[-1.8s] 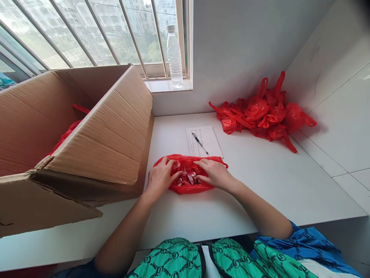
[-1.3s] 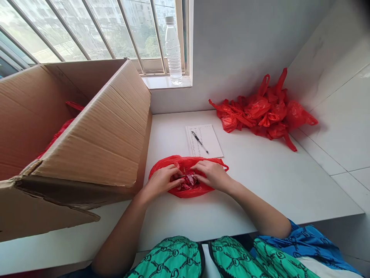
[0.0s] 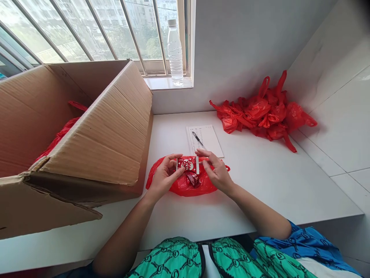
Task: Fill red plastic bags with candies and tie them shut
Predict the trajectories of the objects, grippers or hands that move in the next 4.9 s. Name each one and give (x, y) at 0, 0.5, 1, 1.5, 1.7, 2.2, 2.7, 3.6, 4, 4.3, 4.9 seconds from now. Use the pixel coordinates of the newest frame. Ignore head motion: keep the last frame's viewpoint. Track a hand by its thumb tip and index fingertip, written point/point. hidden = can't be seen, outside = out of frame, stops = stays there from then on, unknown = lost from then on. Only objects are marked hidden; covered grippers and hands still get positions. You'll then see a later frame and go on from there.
red plastic bag with candies: (187, 179) (187, 179) (188, 174) (189, 171) (186, 172) (186, 173) stops
left hand: (186, 168)/(183, 157) (180, 166)/(180, 160) (174, 168)/(174, 164) (173, 163)/(175, 159) (183, 175)/(188, 172) (188, 184)/(189, 171) (188, 177)/(189, 170) (192, 175)/(186, 180) (184, 168)/(184, 166) (191, 176)/(195, 168) (162, 182)/(153, 163)
right hand: (205, 161)/(196, 152) (196, 169)/(194, 167) (197, 174)/(194, 167) (199, 163)/(196, 162) (198, 166)/(195, 164) (195, 180)/(191, 170) (203, 167)/(198, 167) (197, 172)/(195, 170) (205, 166)/(200, 164) (197, 171)/(196, 162) (226, 170)/(227, 169)

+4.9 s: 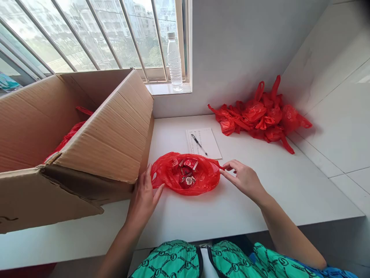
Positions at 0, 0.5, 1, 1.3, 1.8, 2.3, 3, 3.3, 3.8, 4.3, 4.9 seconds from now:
red plastic bag with candies: (186, 175) (194, 167) (204, 164) (201, 164) (197, 163) (196, 169) (195, 171) (196, 171) (197, 177) stops
left hand: (162, 181)/(153, 163) (156, 154)/(159, 134) (192, 129)/(190, 113) (197, 138)/(188, 116) (193, 133)/(200, 129) (198, 139)/(202, 136) (164, 146)/(159, 142) (181, 162)/(182, 156) (196, 177)/(199, 162) stops
right hand: (222, 170)/(224, 170) (248, 113)/(241, 124) (196, 146)/(195, 114) (202, 124)/(190, 126) (203, 140)/(198, 134) (204, 146)/(207, 148) (228, 174)/(231, 183) (212, 175)/(213, 149) (195, 183)/(196, 159) (194, 183)/(195, 160) unknown

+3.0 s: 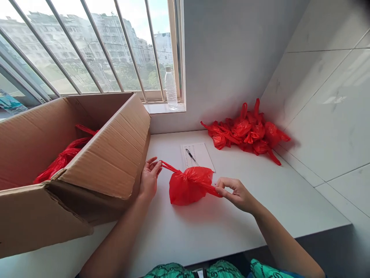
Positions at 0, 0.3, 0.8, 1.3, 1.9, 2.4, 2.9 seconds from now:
red plastic bag with candies: (190, 186) (191, 186) (193, 193) (193, 193) (194, 194) (194, 194) (194, 204)
left hand: (161, 162)/(156, 158) (177, 177)/(178, 171) (191, 192)/(194, 177) (191, 193)/(194, 178) (190, 193)/(194, 178) (190, 193)/(193, 181) (177, 184)/(178, 181)
right hand: (220, 187)/(224, 196) (207, 189)/(207, 164) (191, 199)/(192, 174) (190, 199)/(191, 175) unknown

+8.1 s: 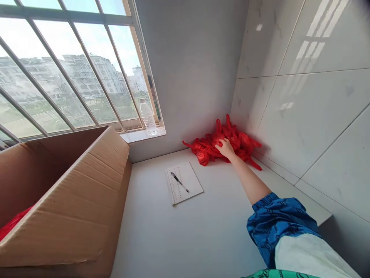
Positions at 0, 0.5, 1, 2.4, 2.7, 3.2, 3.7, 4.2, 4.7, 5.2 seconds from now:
red plastic bag with candies: (220, 144) (220, 150) (183, 214) (178, 213) (175, 208) (172, 221) (174, 224) (179, 216) (177, 214) (175, 216)
right hand: (216, 142)/(217, 139) (224, 139)/(218, 137) (198, 202)/(197, 201) (197, 196)/(197, 198) (207, 185)/(207, 179) (178, 210)/(183, 217) (192, 238)/(181, 207) (189, 222)/(181, 203) (182, 204)/(179, 202) (183, 227)/(175, 212)

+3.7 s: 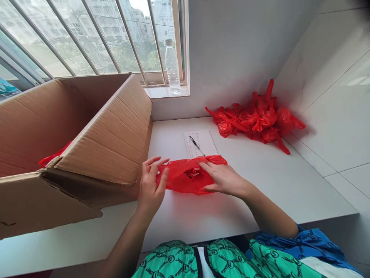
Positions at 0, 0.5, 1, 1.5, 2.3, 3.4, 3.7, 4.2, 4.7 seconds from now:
red and white wrapped candy: hidden hidden hidden (195, 172) (192, 166) (196, 163) (194, 164) (199, 162) (198, 165)
left hand: (166, 171)/(168, 163) (184, 173)/(181, 163) (183, 172)/(180, 157) (192, 175)/(192, 166) (185, 166)/(186, 168) (179, 180)/(178, 163) (181, 182)/(183, 159) (191, 181)/(186, 186) (182, 173)/(178, 165)
right hand: (204, 189)/(196, 164) (200, 177)/(196, 161) (198, 162)/(194, 160) (196, 179)/(189, 167) (197, 159)/(196, 168) (198, 165)/(194, 160) (198, 165)/(192, 158) (200, 165)/(196, 162) (199, 166)/(197, 166)

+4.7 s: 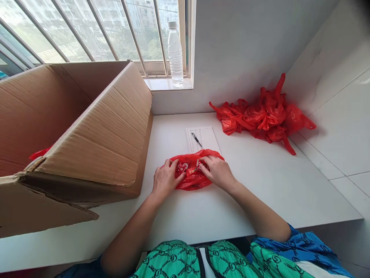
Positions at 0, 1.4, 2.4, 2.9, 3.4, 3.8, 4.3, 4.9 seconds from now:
red plastic bag with candies: (194, 170) (192, 170) (195, 176) (204, 163) (200, 170) (200, 164) (201, 166) (193, 167)
red and white wrapped candy: hidden (188, 167) (188, 176) hidden hidden hidden hidden hidden
left hand: (183, 171)/(179, 163) (182, 164)/(185, 163) (161, 180)/(157, 178) (178, 128)/(174, 112) (189, 136)/(208, 145) (196, 140)/(195, 134) (204, 151)/(202, 142) (185, 135)/(185, 131)
right hand: (201, 165)/(199, 164) (191, 173)/(189, 170) (241, 147)/(243, 147) (231, 127)/(232, 105) (192, 148)/(188, 140) (208, 128)/(197, 129) (204, 149)/(205, 141) (210, 173)/(211, 178)

